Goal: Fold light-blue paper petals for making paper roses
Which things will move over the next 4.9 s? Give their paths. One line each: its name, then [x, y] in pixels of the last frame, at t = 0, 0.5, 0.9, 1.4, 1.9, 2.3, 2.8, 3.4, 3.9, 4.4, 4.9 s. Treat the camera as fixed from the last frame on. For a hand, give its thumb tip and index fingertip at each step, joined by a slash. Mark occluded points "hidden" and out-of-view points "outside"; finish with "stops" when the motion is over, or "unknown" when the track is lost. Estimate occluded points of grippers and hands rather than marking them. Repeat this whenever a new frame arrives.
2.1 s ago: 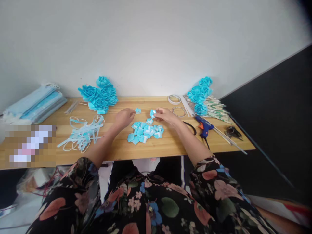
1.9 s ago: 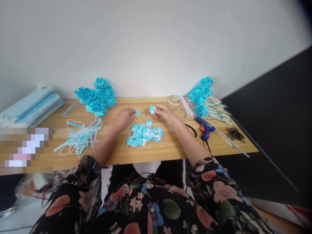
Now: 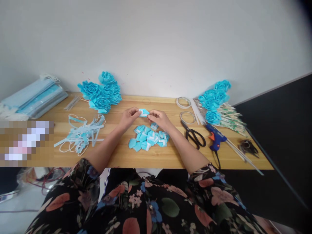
left hand: [142, 112]/[139, 115] [141, 112]/[140, 114] [144, 115]/[145, 115] [143, 116]/[144, 115] [142, 116]/[143, 117] [143, 116]/[143, 117] [143, 116]/[143, 118] [143, 115]/[143, 117] [139, 111]/[139, 113] [84, 115]/[84, 116] [82, 121]/[82, 124]

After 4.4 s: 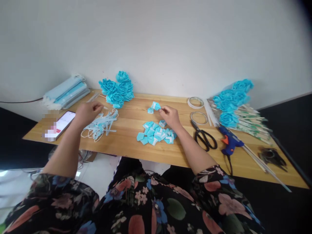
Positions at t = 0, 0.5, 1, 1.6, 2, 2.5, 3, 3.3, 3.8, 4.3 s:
left hand: [102, 107]/[102, 109] [100, 113]/[100, 116] [120, 104]/[120, 108] [152, 107]/[150, 109] [152, 105]/[150, 108] [152, 106]/[150, 106] [155, 111]/[155, 110] [155, 111]/[156, 112] stops

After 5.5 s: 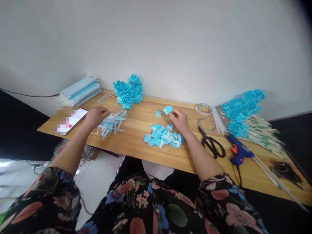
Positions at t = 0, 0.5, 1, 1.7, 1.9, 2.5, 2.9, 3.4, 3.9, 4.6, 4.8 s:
light-blue folded petal: [168, 110] [169, 113] [168, 115] [168, 115] [168, 115] [165, 111] [163, 114] stops
left hand: [109, 112]/[108, 115] [153, 116]/[154, 116] [155, 118]/[158, 117] [154, 116]/[157, 114] [154, 117]/[157, 115] [153, 117]/[157, 118] [153, 118]/[157, 118] [153, 118]/[157, 118] stops

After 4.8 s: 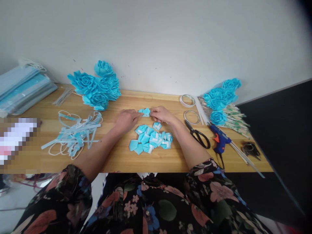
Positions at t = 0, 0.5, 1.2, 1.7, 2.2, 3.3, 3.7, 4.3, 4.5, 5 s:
right hand: [151, 115]/[154, 119] [156, 110]/[154, 113] [153, 110]/[145, 109] [155, 110]/[147, 113] [150, 114]/[142, 117] [150, 112]/[141, 112] [151, 113]/[142, 111] [150, 112]/[141, 111] [151, 112]/[142, 109] [158, 111]/[148, 105]

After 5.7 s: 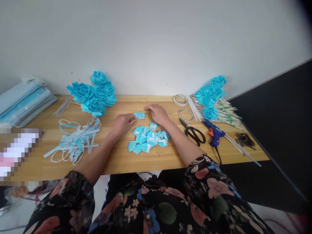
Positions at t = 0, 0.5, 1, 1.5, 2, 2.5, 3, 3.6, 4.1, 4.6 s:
light-blue folded petal: [153, 126] [153, 126] [153, 126] [142, 119] [135, 108] [132, 112] [138, 115] stops
left hand: [135, 120]/[135, 121] [136, 119]/[135, 122] [136, 119]/[136, 121] [139, 120]/[140, 120] [130, 112]/[130, 115] [132, 114]/[131, 116] [138, 117]/[136, 119] stops
right hand: [153, 112]/[146, 110] [158, 120]/[155, 119] [155, 122]/[156, 122] [148, 116]/[147, 116] [136, 114]/[138, 115] [136, 116]/[138, 117] [140, 116]/[142, 117] [143, 114]/[142, 115] [140, 117]/[138, 116] [141, 117]/[138, 118]

